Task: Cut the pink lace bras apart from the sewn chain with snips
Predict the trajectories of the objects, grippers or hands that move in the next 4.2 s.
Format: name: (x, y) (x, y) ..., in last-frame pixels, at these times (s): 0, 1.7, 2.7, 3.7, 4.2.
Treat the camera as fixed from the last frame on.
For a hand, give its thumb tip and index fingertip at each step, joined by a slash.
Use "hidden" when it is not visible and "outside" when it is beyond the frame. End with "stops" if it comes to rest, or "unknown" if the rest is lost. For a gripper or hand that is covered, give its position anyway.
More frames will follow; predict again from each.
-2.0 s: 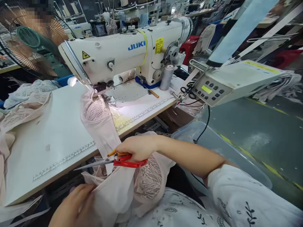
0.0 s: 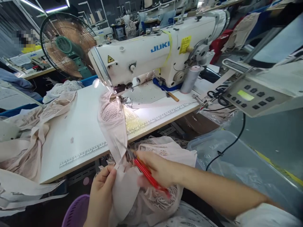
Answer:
red and yellow handled scissors: (141, 167) (145, 183) (147, 189) (175, 175) hidden
pink lace bra: (140, 195) (155, 211) (152, 222) (140, 204) (158, 203)
left hand: (117, 167)/(117, 176) (145, 202)/(144, 217) (140, 192)/(147, 195) (112, 181)/(104, 161) (143, 174)/(136, 150)
right hand: (137, 184)/(143, 171) (145, 209)/(151, 204) (153, 192)/(163, 187) (170, 180)/(180, 181) unknown

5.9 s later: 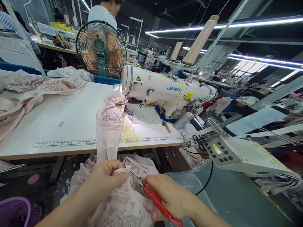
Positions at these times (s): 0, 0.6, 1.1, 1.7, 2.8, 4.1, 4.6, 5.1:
red and yellow handled scissors: (149, 190) (149, 190) (150, 189) (150, 190) (148, 193) (155, 172) (141, 198) (139, 190)
pink lace bra: (128, 205) (127, 204) (128, 205) (128, 206) (119, 209) (128, 215) (123, 225) (125, 220)
left hand: (129, 173)/(121, 179) (125, 172)/(119, 183) (123, 175)/(121, 181) (130, 175)/(125, 185) (126, 181)/(117, 189) (113, 187)/(116, 188) (114, 193)/(113, 194) (123, 187)/(122, 192)
right hand: (147, 217)/(155, 196) (146, 214)/(157, 195) (146, 218)/(158, 194) (147, 212)/(159, 195) (142, 209)/(153, 200) (138, 194)/(147, 178) (134, 208)/(146, 201) (119, 207)/(136, 192)

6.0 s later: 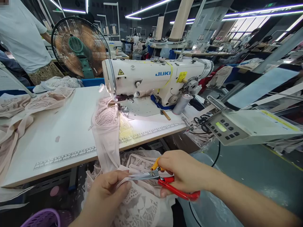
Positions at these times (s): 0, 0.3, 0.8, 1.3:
left hand: (131, 182)/(133, 187) (132, 184)/(135, 185) (131, 188)/(138, 190) (132, 188)/(136, 195)

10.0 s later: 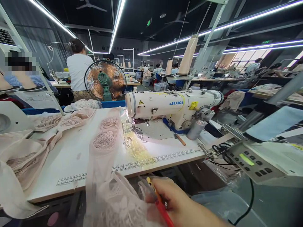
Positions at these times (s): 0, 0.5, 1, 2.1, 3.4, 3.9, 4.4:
red and yellow handled scissors: (157, 202) outside (148, 192) (140, 186) outside outside outside
pink lace bra: (122, 205) outside outside outside outside outside outside
right hand: (145, 218)/(155, 206) outside (159, 202)/(166, 197) (151, 212)/(152, 206) outside outside outside

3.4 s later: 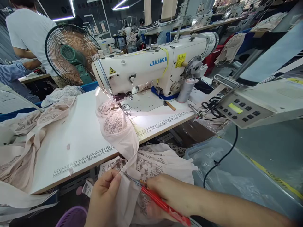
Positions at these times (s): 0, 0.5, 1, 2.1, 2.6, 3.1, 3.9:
red and yellow handled scissors: (151, 194) (147, 190) (144, 197) (131, 202) (138, 198) (165, 179) (148, 159)
pink lace bra: (133, 202) (130, 200) (144, 224) (124, 219) (121, 212) (144, 201) (147, 201)
left hand: (123, 172)/(120, 185) (120, 171)/(119, 184) (137, 207)/(141, 204) (120, 205)/(127, 206) (89, 219)/(91, 206) unknown
right hand: (158, 203)/(161, 199) (143, 202)/(158, 202) (147, 211)/(152, 202) (143, 200)/(143, 195) (148, 200)/(149, 190) (157, 187)/(157, 183) (132, 174)/(141, 165)

